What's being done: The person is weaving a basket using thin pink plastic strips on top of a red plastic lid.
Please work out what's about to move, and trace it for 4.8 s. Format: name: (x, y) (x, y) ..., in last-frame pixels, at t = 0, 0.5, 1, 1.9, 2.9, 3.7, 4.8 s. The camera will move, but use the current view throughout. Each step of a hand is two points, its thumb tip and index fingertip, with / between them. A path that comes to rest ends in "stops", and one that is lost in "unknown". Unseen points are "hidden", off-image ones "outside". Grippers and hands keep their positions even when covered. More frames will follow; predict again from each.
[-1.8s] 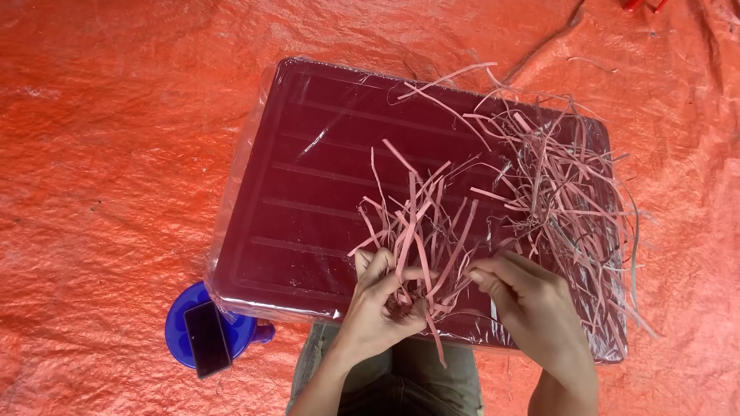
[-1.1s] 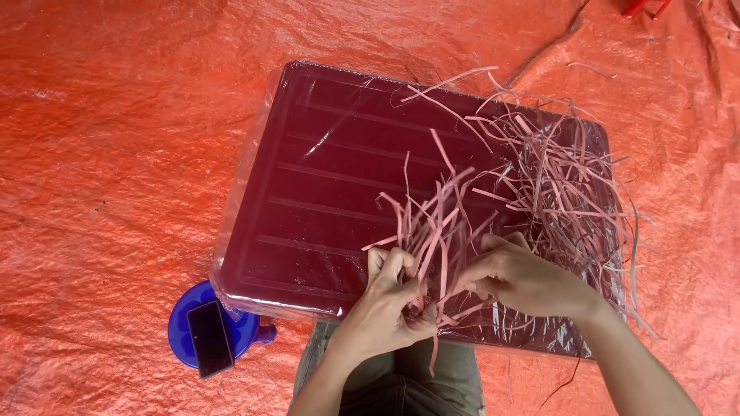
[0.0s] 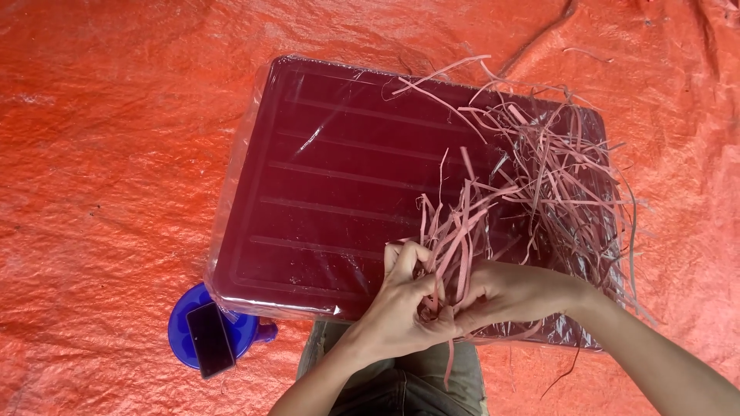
partly woven pink strip basket: (452, 281) (452, 276) (446, 257) (433, 252) (438, 252) (441, 255) (448, 262)
left hand: (455, 322)/(433, 316) (460, 326)/(456, 310) (454, 295)/(444, 281) (449, 277)/(435, 279) (460, 277)/(433, 288) (460, 279)/(433, 292) (458, 288)/(429, 300)
right hand: (455, 334)/(448, 336) (472, 328)/(460, 328) (456, 303)/(451, 300) (446, 288)/(468, 291) (448, 292)/(473, 301) (460, 290)/(468, 283) (485, 274)/(467, 280)

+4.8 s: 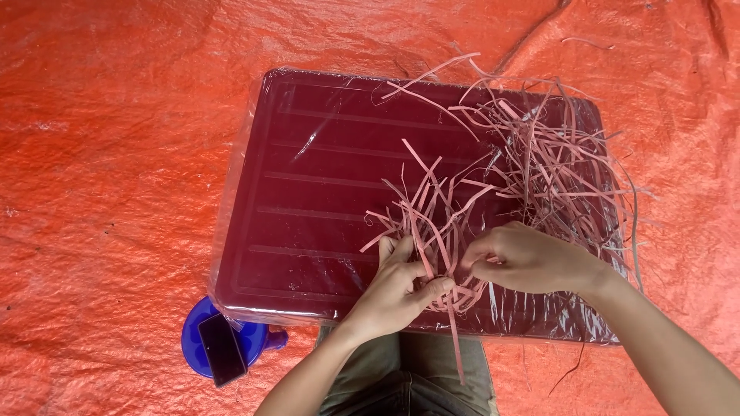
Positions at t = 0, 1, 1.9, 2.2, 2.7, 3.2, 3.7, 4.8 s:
partly woven pink strip basket: (439, 260) (434, 259) (427, 261) (431, 261) (432, 261) (433, 260) (423, 257) (427, 215)
left hand: (450, 285)/(422, 299) (451, 283)/(420, 297) (443, 286)/(418, 296) (442, 287)/(424, 293) (442, 286)/(423, 288) (441, 288)/(426, 292) (431, 278)/(433, 303) (446, 250)/(442, 250)
right hand: (476, 270)/(460, 277) (452, 297)/(456, 299) (431, 310)/(443, 311) (455, 279)/(452, 285) (457, 270)/(454, 277) (468, 261)/(471, 280) (467, 248)/(480, 268) (458, 222)/(461, 221)

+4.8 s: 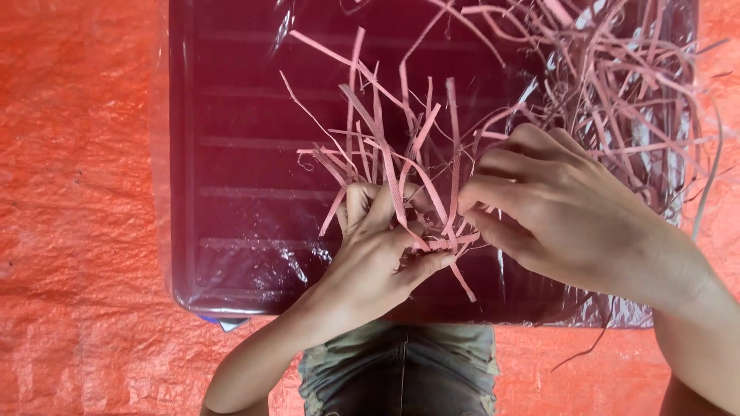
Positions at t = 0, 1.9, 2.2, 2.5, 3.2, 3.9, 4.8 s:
partly woven pink strip basket: (424, 208) (426, 182) (421, 190) (418, 189) (419, 187) (416, 180) (414, 168)
left hand: (449, 263)/(445, 251) (442, 231)/(452, 223) (431, 241)/(433, 230) (436, 231)/(438, 224) (433, 225)/(433, 231) (430, 220)/(420, 230) (430, 222)/(426, 191)
right hand: (468, 224)/(472, 218) (500, 271)/(502, 243) (475, 220)/(493, 207) (444, 216)/(448, 190) (452, 213)/(451, 206) (449, 208)/(452, 188) (424, 236)/(430, 232)

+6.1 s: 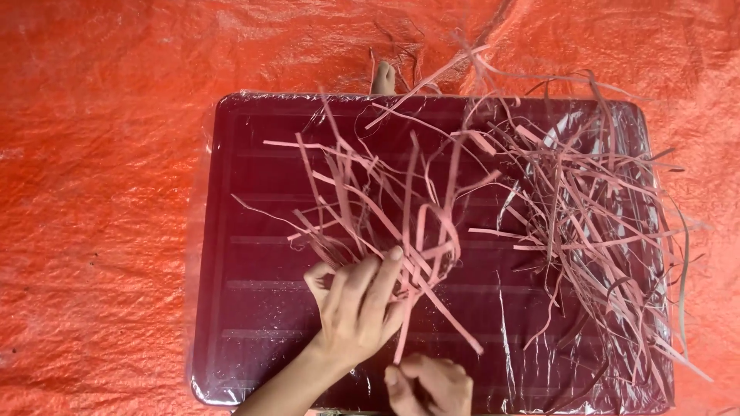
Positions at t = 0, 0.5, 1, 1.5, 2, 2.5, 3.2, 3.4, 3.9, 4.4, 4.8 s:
partly woven pink strip basket: (405, 248) (373, 232) (396, 269) (400, 258) (398, 260) (414, 263) (416, 269) (414, 263) (411, 279) (438, 269) (437, 266)
left hand: (402, 282)/(391, 259) (389, 258)/(363, 236) (427, 322)/(393, 275) (395, 262)/(399, 259) (389, 264)/(398, 260) (434, 281)/(421, 268) (419, 295)/(406, 265) (415, 292)/(401, 260) (429, 324)/(402, 279) (437, 317)/(415, 302) (430, 292)/(423, 294)
right hand: (391, 370)/(391, 388) outside/(352, 410) (397, 365)/(367, 371) (382, 359)/(372, 386) (373, 364)/(367, 387) (461, 370)/(448, 328) (441, 349)/(453, 364) (441, 347)/(449, 361) (449, 319)/(452, 291) (450, 320)/(457, 272) (446, 279)/(449, 260)

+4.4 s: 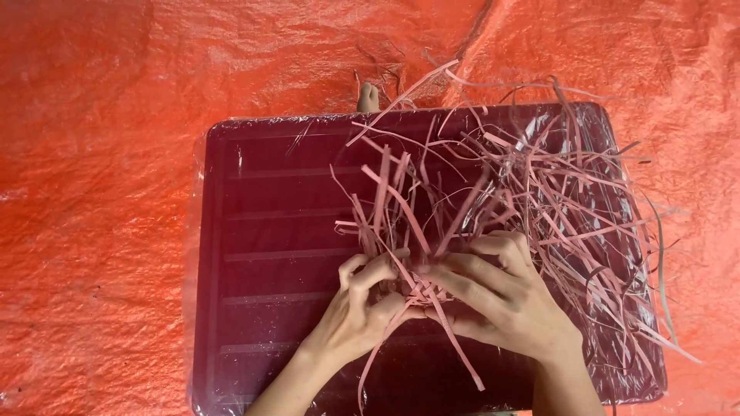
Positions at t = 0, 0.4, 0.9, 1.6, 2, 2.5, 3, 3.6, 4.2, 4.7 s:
partly woven pink strip basket: (416, 268) (414, 265) (407, 255) (409, 251) (414, 251) (410, 250) (395, 254) (369, 234) (376, 244) (397, 250)
left hand: (422, 315)/(399, 302) (412, 291)/(404, 292) (408, 300)/(395, 318) (424, 319)/(403, 328) (424, 293)/(404, 263) (403, 282)/(389, 261) (411, 286)/(392, 267) (390, 269)/(372, 253) (405, 277)/(386, 264) (398, 269)/(395, 263)
right hand: (429, 314)/(429, 267) (423, 276)/(422, 257) (427, 279)/(420, 255) (432, 269)/(423, 249) (426, 283)/(428, 261) (440, 292)/(441, 286) (414, 314)/(424, 317) (414, 312)/(421, 314) (380, 355)/(356, 354) (365, 385)/(360, 382)

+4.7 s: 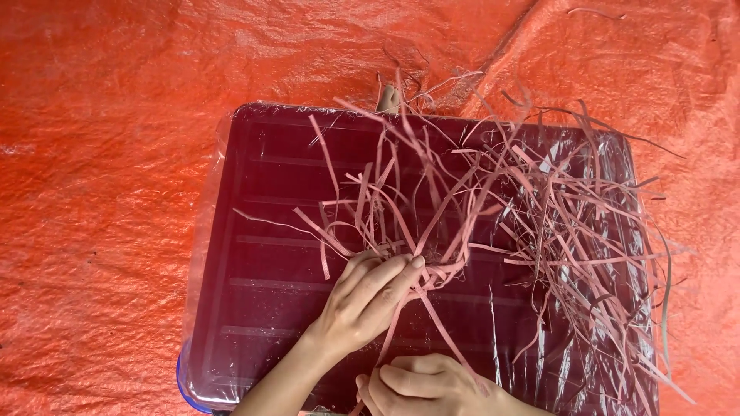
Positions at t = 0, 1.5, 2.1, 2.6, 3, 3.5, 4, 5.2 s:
partly woven pink strip basket: (416, 252) (431, 272) (431, 274) (434, 273) (424, 273) (409, 265) (397, 253) (411, 272)
left hand: (413, 271)/(416, 265) (436, 311)/(433, 304) (430, 313)/(428, 289) (421, 296)/(449, 299) (433, 304)/(421, 277) (419, 292)/(394, 256) (375, 283)/(422, 262) (413, 308)/(404, 298)
right hand: (369, 383)/(366, 379) (445, 306)/(449, 291) (496, 284)/(482, 276) (464, 301)/(455, 288) (469, 298)/(462, 296) (453, 304)/(452, 295) (462, 278)/(461, 270) (438, 304)/(437, 290)

